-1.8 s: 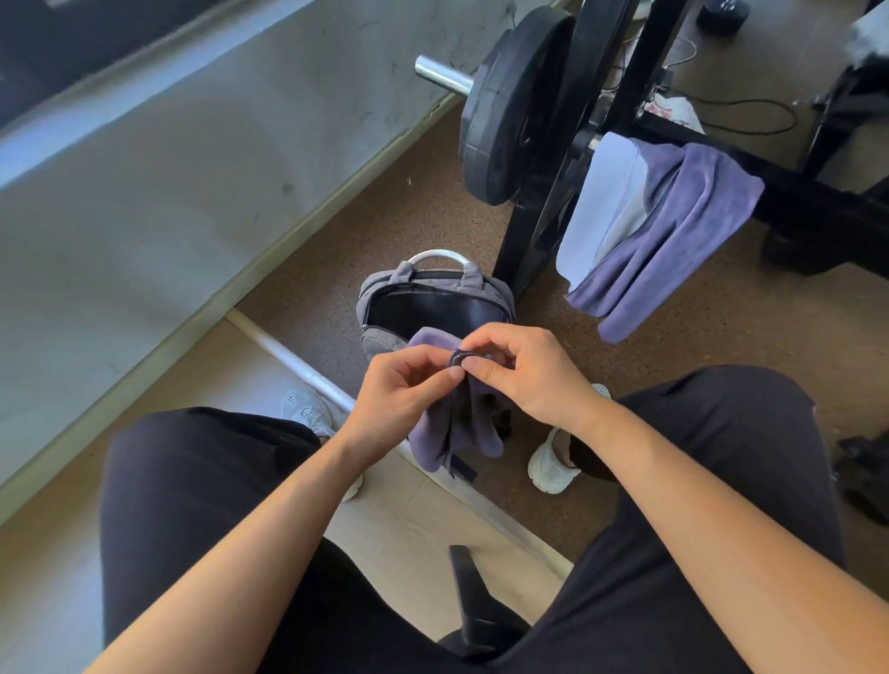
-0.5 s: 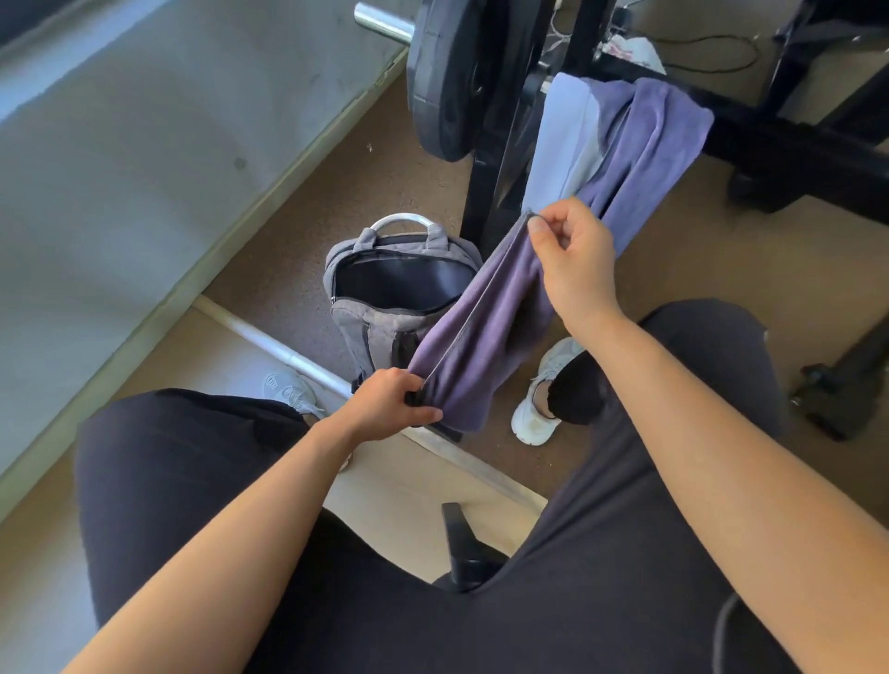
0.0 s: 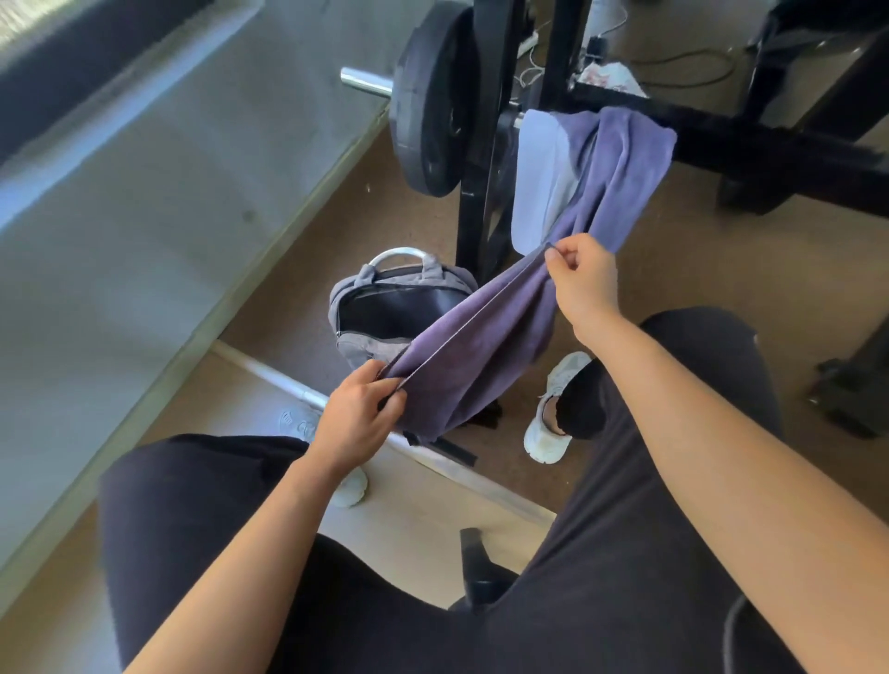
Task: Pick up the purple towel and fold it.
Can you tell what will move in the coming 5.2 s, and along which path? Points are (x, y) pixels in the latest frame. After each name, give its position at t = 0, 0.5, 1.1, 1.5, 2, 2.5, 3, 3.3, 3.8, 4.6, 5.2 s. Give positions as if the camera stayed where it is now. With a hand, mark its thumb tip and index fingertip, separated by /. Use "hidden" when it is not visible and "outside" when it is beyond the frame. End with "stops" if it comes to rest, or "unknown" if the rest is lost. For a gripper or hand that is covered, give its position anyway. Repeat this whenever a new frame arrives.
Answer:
purple towel: (475, 345) (464, 351) (421, 359) (413, 361) (431, 393) (426, 402) (381, 336) (372, 322) (384, 329) (376, 335) (378, 340)
left hand: (397, 388)/(390, 410) (367, 372)/(370, 370) (313, 352)/(315, 334) (299, 337)/(296, 374) (407, 364)/(401, 380) (407, 367)/(394, 367) (314, 302)/(323, 299) (311, 291)/(331, 287) (293, 301)/(308, 298) (268, 313)/(277, 310) (271, 317)/(279, 316)
right hand: (555, 248)/(554, 247) (560, 251)/(557, 245) (529, 276)/(530, 268) (515, 289)/(516, 286) (429, 360)/(438, 355) (442, 361)/(416, 350) (421, 394)/(432, 361) (407, 364)/(426, 362) (453, 343)/(454, 340) (467, 334)/(455, 324) (467, 352)/(459, 347)

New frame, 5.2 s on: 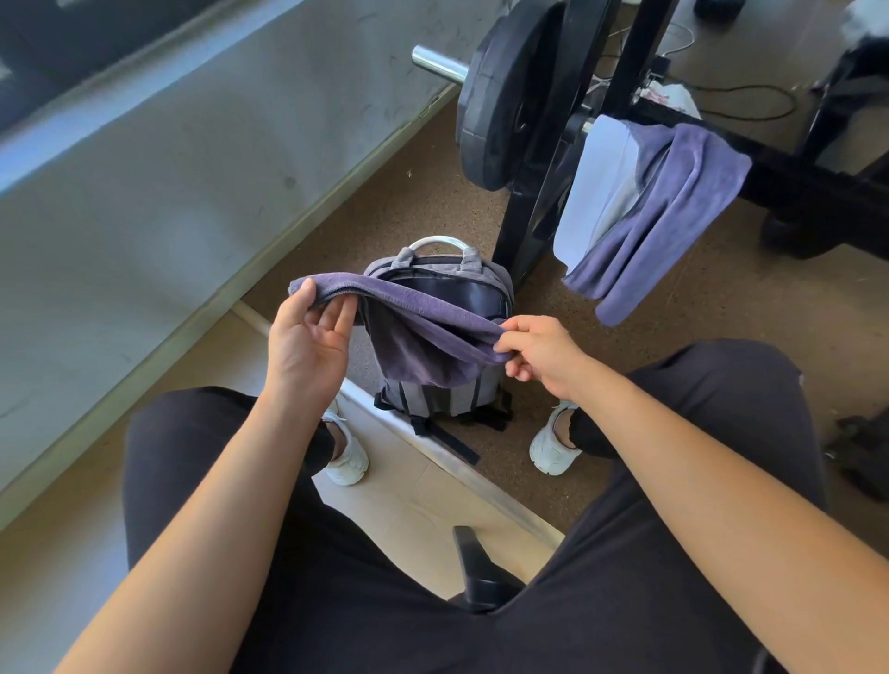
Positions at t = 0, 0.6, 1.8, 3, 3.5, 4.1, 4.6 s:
purple towel: (417, 324) (424, 320) (390, 308) (455, 348) (440, 343) (442, 344) (450, 331)
left hand: (316, 284)/(323, 284) (335, 286)/(328, 294) (364, 310)/(362, 304) (437, 332)/(439, 344) (411, 317)/(412, 319) (398, 304)/(399, 315) (432, 343)/(399, 290)
right hand: (501, 350)/(494, 343) (509, 339)/(518, 334) (477, 368)/(472, 327) (531, 258)/(487, 273) (484, 326)/(481, 321) (491, 304)/(480, 308) (477, 349)/(478, 283)

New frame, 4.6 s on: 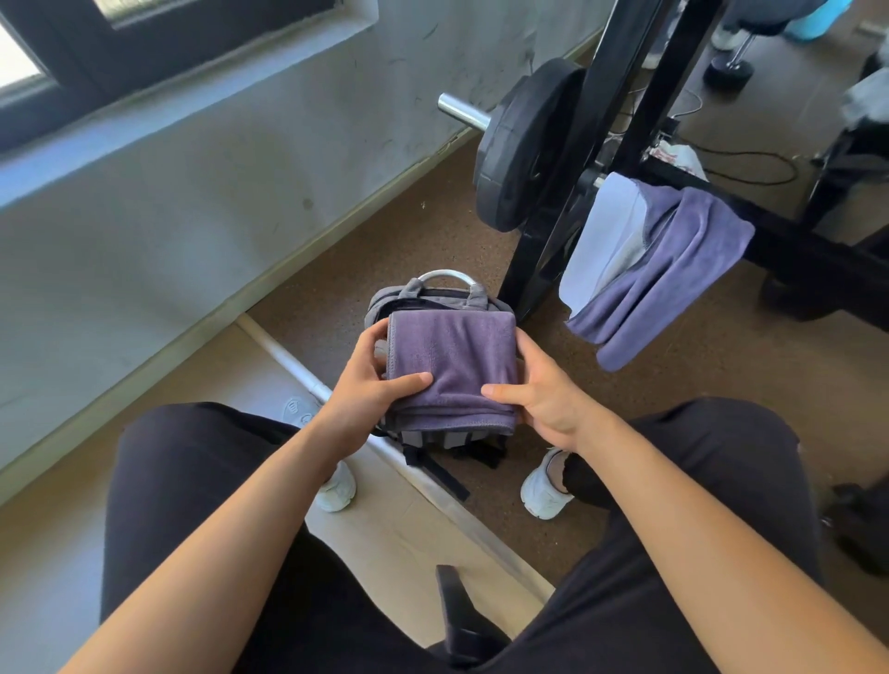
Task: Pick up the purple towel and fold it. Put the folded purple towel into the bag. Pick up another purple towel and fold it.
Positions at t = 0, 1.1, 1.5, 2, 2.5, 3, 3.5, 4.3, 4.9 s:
purple towel: (453, 367) (446, 374) (442, 374) (457, 404) (469, 358) (456, 289) (433, 387) hidden hidden
left hand: (434, 378)/(406, 322) (404, 368)/(421, 353) (379, 349)/(396, 363) (429, 423)/(429, 388) (435, 368)/(444, 332) (419, 370)/(417, 296) (426, 403)/(423, 316) (426, 394)/(421, 308) (447, 342)/(450, 325)
right hand: (478, 388)/(484, 323) (497, 382)/(471, 351) (505, 369)/(483, 387) (486, 427)/(465, 367) (484, 371)/(480, 348) (461, 308)/(469, 292) (457, 393)/(447, 376) (457, 389)/(452, 374) (628, 287)/(637, 283)

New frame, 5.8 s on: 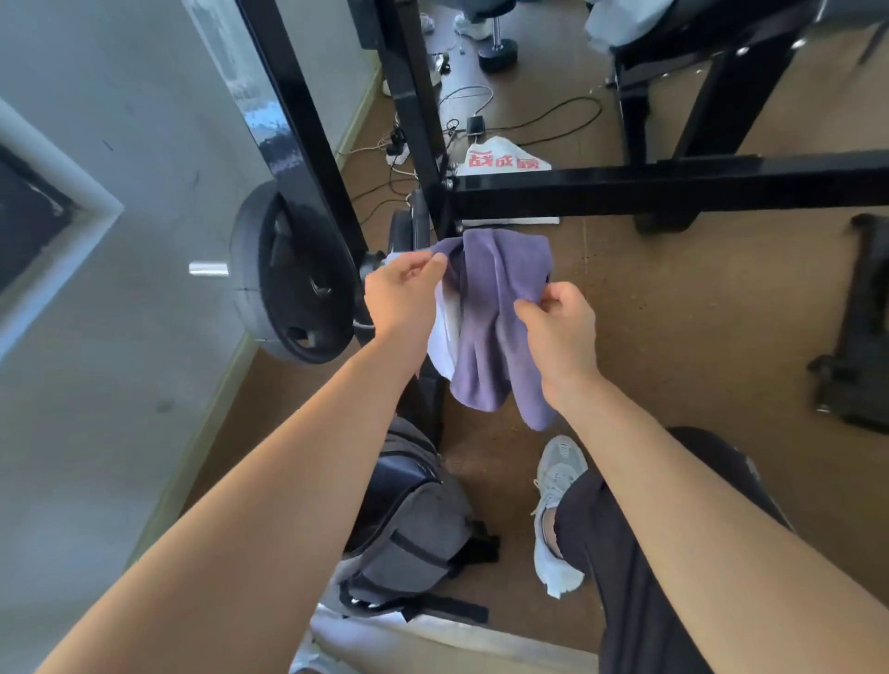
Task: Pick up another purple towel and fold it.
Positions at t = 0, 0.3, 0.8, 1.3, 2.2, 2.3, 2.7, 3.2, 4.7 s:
purple towel: (497, 317) (490, 305) (536, 320) (543, 417) outside outside outside (387, 634) (396, 658)
left hand: (438, 260)/(445, 262) (458, 227)/(467, 235) (474, 285)/(496, 264) (445, 340)/(464, 299) outside outside outside (226, 649)/outside (319, 651)/(292, 673)
right hand: (525, 307)/(531, 304) (483, 285)/(514, 253) (611, 260)/(593, 263) (527, 364)/(524, 374) outside outside outside (405, 585)/(425, 587) (400, 628)/(344, 566)

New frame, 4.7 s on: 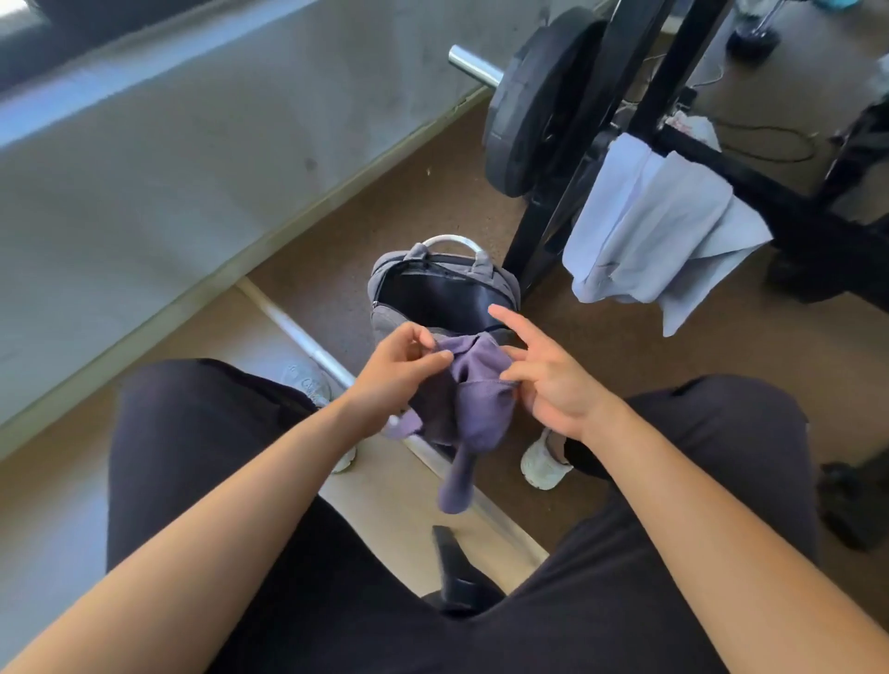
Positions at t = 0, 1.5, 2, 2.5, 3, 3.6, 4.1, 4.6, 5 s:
purple towel: (463, 406) (476, 391) (462, 428) (481, 419) (470, 407) (469, 412) (498, 391) (518, 375) (496, 356)
left hand: (445, 356)/(431, 353) (462, 391)/(449, 387) (455, 388)/(465, 365) (462, 367)/(474, 349) (456, 358)/(471, 325) (454, 362)/(453, 340) (481, 409)/(470, 397) (448, 420)/(439, 415) (391, 348)/(394, 342)
right hand: (502, 377)/(484, 320) (515, 360)/(510, 321) (474, 388)/(468, 382) (474, 371)/(470, 365) (471, 356)/(468, 352) (477, 370)/(473, 365) (501, 352)/(493, 346) (555, 304)/(550, 302) (587, 310)/(591, 314)

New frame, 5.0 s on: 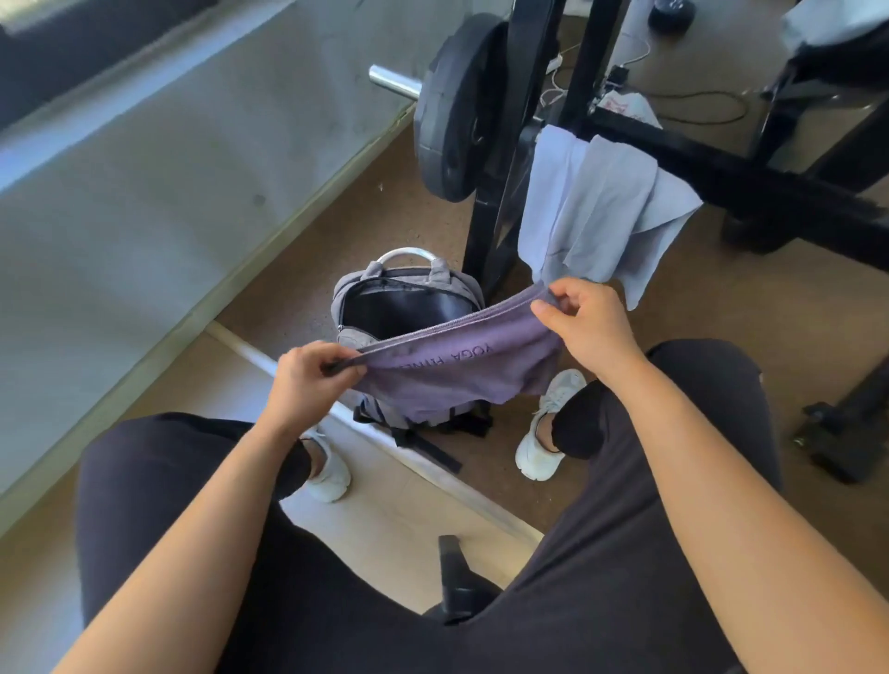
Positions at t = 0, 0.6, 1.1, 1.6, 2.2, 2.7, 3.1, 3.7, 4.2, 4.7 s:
purple towel: (458, 361) (405, 373) (416, 398) (426, 381) (433, 407) (426, 431) (448, 397) (463, 373) (479, 360) (501, 348)
left hand: (356, 371)/(358, 364) (306, 364)/(311, 349) (314, 360)/(316, 346) (312, 342)/(298, 362) (423, 381)/(410, 385) (431, 386)/(422, 388) (434, 431)/(435, 413) (388, 441)/(423, 427) (422, 419)/(439, 415) (426, 446)/(443, 431)
right hand: (536, 302)/(542, 305) (519, 352)/(528, 353) (527, 337)/(532, 341) (529, 317)/(533, 326) (438, 376)/(438, 375) (443, 390)/(417, 346) (471, 350)/(459, 344) (515, 316)/(503, 306) (528, 313)/(514, 297) (562, 280)/(554, 269)

